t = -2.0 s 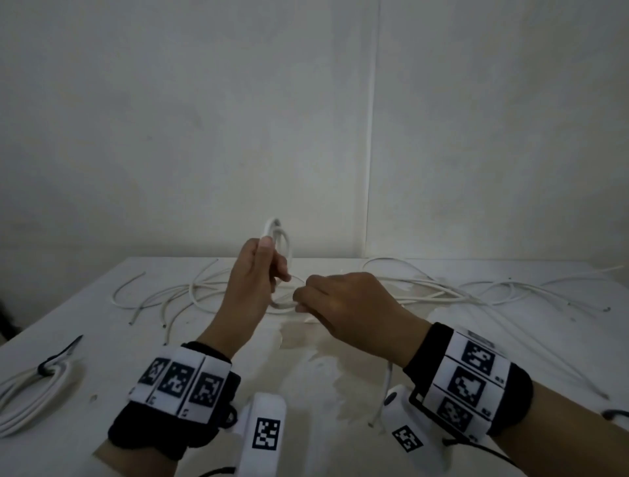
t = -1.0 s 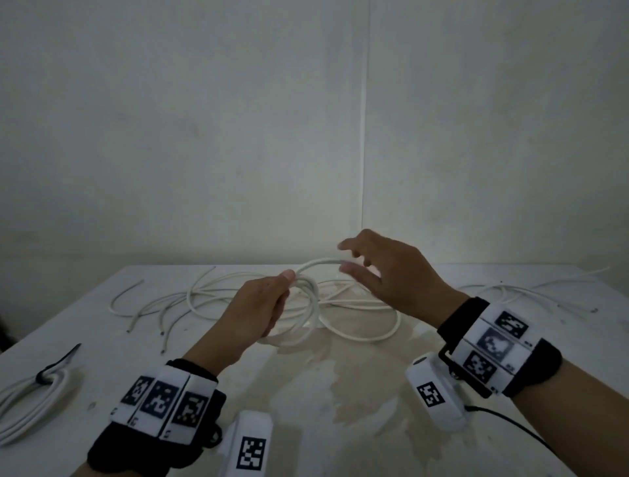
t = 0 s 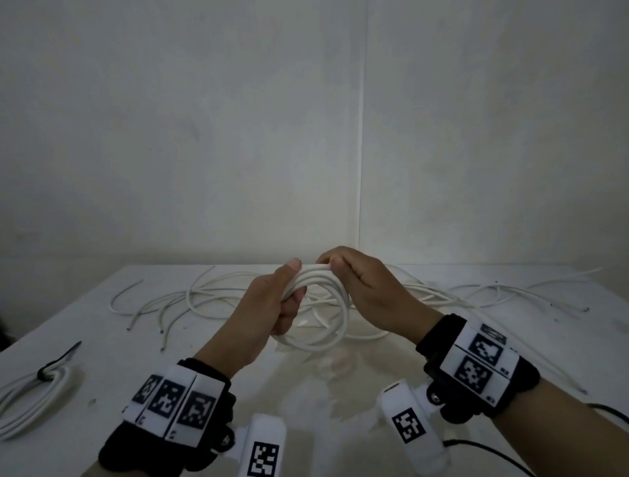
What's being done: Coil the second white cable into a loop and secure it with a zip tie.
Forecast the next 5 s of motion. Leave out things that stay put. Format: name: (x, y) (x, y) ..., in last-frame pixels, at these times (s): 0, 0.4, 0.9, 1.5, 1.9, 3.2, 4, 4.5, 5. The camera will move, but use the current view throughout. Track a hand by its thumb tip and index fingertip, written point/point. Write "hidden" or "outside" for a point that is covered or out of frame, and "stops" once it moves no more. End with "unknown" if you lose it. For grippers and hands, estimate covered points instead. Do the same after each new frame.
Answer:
white cable: (316, 305) (324, 294) (318, 290) (319, 287) (325, 294) (320, 279) (311, 283) (333, 281) (345, 299)
left hand: (296, 258)/(299, 296) (295, 249)/(310, 289) (284, 245)/(300, 280) (281, 250)/(301, 280) (304, 260)/(301, 291) (296, 247)/(302, 278) (283, 245)/(281, 278) (299, 259)/(315, 286) (311, 264)/(333, 294)
right hand: (324, 259)/(313, 273) (328, 264)/(328, 278) (331, 276)/(317, 263) (329, 285)/(320, 233) (338, 282)/(323, 243) (343, 271)/(334, 269) (335, 319)/(339, 267) (357, 256)/(349, 260) (354, 265)/(350, 268)

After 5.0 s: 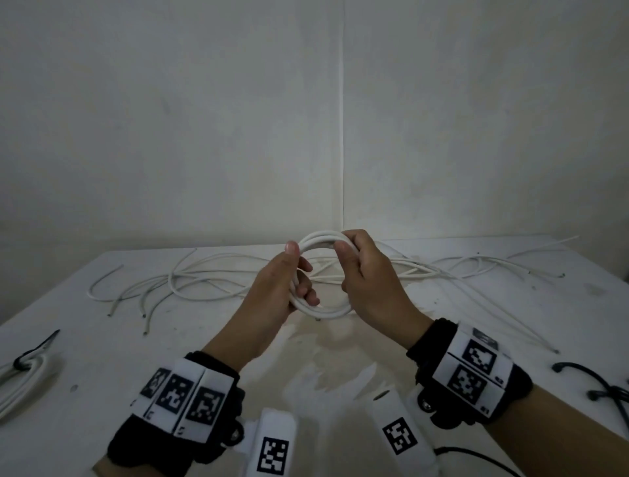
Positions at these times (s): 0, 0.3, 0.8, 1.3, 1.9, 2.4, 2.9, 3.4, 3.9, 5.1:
white cable: (324, 273) (324, 274) (330, 289) (328, 271) (362, 303) (392, 299) (472, 317) (507, 337) (486, 330) (341, 300)
black zip tie: hidden hidden hidden hidden hidden hidden hidden (625, 414) (605, 420) (373, 291)
left hand: (288, 239)/(312, 269) (290, 235)/(306, 266) (301, 262)/(325, 277) (304, 233)/(305, 267) (348, 246)/(341, 280) (378, 252)/(373, 279) (450, 267)/(441, 300) (493, 288)/(483, 318) (471, 280)/(464, 310) (319, 257)/(318, 293)
right hand: (333, 238)/(329, 242) (342, 235)/(327, 240) (339, 242)/(339, 261) (356, 236)/(334, 247) (360, 249)/(345, 258) (404, 253)/(381, 249) (521, 270)/(495, 256) (599, 384)/(611, 377) (604, 383)/(606, 372) (370, 274)/(371, 270)

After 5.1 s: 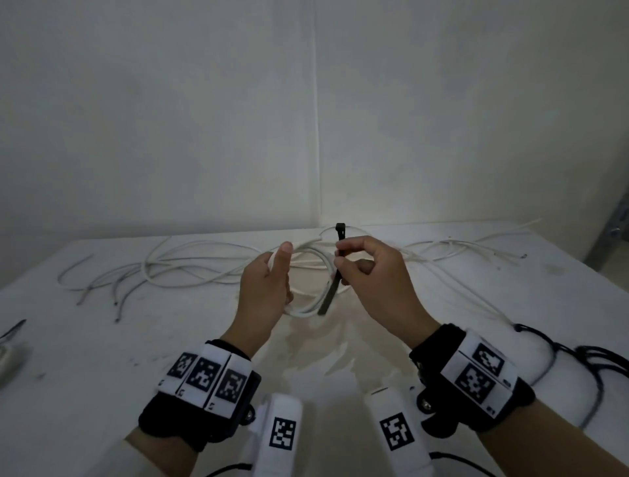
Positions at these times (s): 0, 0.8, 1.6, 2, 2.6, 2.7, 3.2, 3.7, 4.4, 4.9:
white cable: (307, 280) (308, 276) (306, 293) (309, 301) (301, 302) (300, 300) (302, 303) (299, 302) (302, 301) (323, 303)
black zip tie: (336, 270) (314, 266) (302, 262) (306, 256) (295, 258) (294, 257) (292, 247) (291, 245) (302, 264) (333, 231)
left hand: (285, 239)/(284, 274) (299, 243)/(295, 274) (290, 248)/(306, 243) (289, 252)/(297, 244) (278, 244)/(294, 254) (278, 243)/(294, 251) (288, 245)/(299, 249) (288, 248)/(296, 248) (295, 248)/(308, 255) (323, 249)/(328, 260)
right hand: (334, 255)/(334, 250) (317, 273)/(337, 263) (307, 286)/(293, 274) (305, 266)/(300, 271) (301, 264)/(312, 285) (299, 263)/(310, 283) (294, 253)/(303, 273) (292, 260)/(290, 270) (297, 244)/(296, 254) (337, 195)/(338, 208)

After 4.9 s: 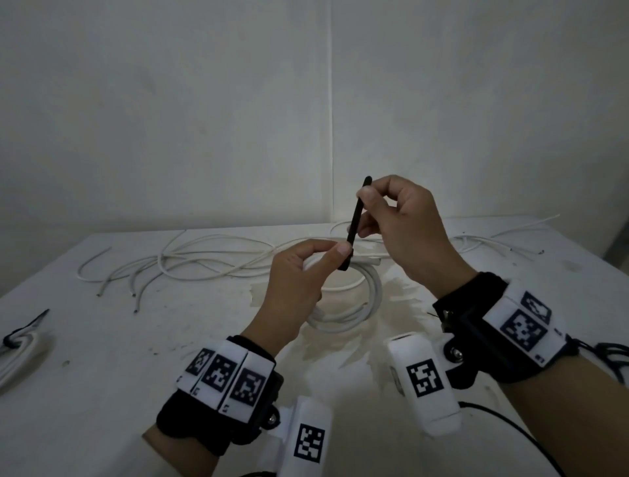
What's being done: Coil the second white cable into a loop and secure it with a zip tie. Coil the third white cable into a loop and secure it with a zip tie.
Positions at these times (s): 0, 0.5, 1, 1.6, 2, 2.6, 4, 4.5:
white cable: (344, 295) (348, 293) (335, 287) (331, 273) (295, 266) (228, 288) (33, 361) (25, 361)
black zip tie: (355, 223) (358, 221) (354, 208) (333, 218) (306, 209) (262, 233) (76, 322) (69, 322)
left hand: (344, 242)/(349, 252) (352, 239)/(355, 255) (344, 233)/(347, 244) (306, 254)/(322, 243) (274, 260)/(284, 239) (209, 273)/(209, 249) (5, 334)/(6, 332) (141, 290)/(139, 281)
right hand: (359, 187)/(360, 200) (341, 218)/(350, 225) (338, 203)/(344, 213) (347, 225)/(331, 241) (319, 219)/(298, 227) (238, 246)/(223, 247) (208, 293)/(225, 286) (261, 295)/(272, 278)

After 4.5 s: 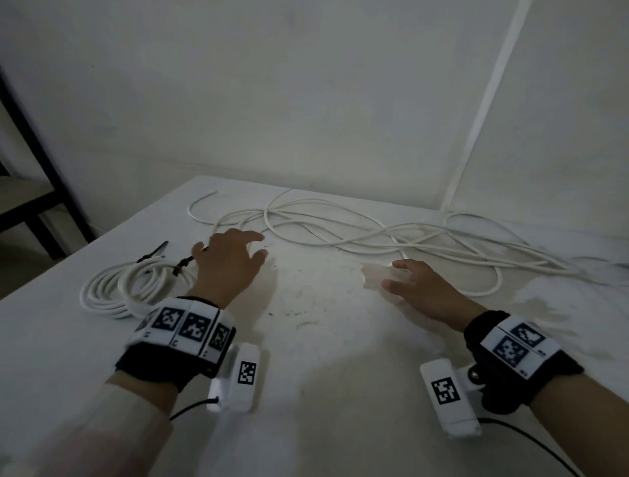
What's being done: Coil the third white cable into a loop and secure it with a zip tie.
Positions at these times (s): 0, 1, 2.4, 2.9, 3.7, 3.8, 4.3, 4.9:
white cable: hidden (345, 233) (437, 160) (441, 237) (464, 257) (467, 261) (466, 252) (476, 265)
left hand: (264, 246)/(260, 235) (327, 222)/(324, 227) (349, 172)/(371, 171) (419, 195)/(430, 183) (462, 211)/(480, 240) (461, 215)/(478, 243) (476, 209)/(472, 233) (427, 217)/(453, 233)
right hand: (381, 280)/(390, 263) (366, 235)/(363, 232) (530, 235)/(504, 215) (496, 273)/(487, 275) (477, 216)/(461, 230) (479, 218)/(478, 243) (490, 214)/(473, 231) (492, 222)/(496, 251)

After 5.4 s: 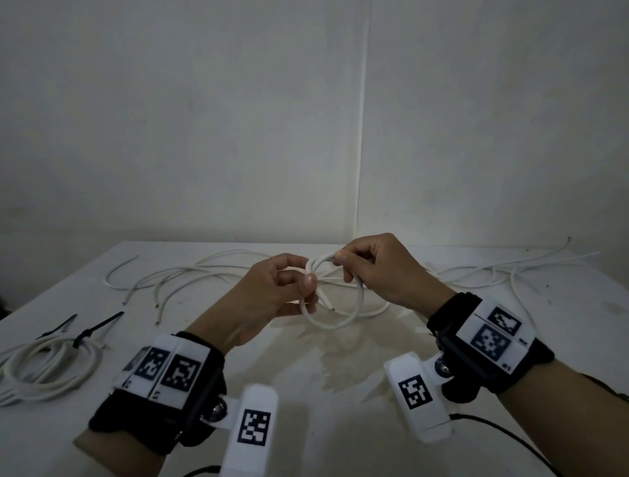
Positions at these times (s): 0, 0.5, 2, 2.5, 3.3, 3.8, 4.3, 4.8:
white cable: (331, 290) (320, 287) (329, 276) (316, 275) (240, 227) (265, 250) (313, 296) (316, 276)
left hand: (316, 280)/(315, 272) (305, 264)/(297, 270) (308, 249)/(315, 275) (299, 242)/(295, 270) (206, 224)/(201, 241) (241, 227)/(247, 251) (298, 262)/(299, 280) (302, 241)/(296, 265)
right hand: (334, 252)/(341, 277) (331, 252)/(331, 275) (336, 240)/(336, 252) (327, 238)/(327, 252) (356, 240)/(353, 242) (315, 285)/(312, 296) (301, 262)/(309, 263) (337, 230)/(329, 233)

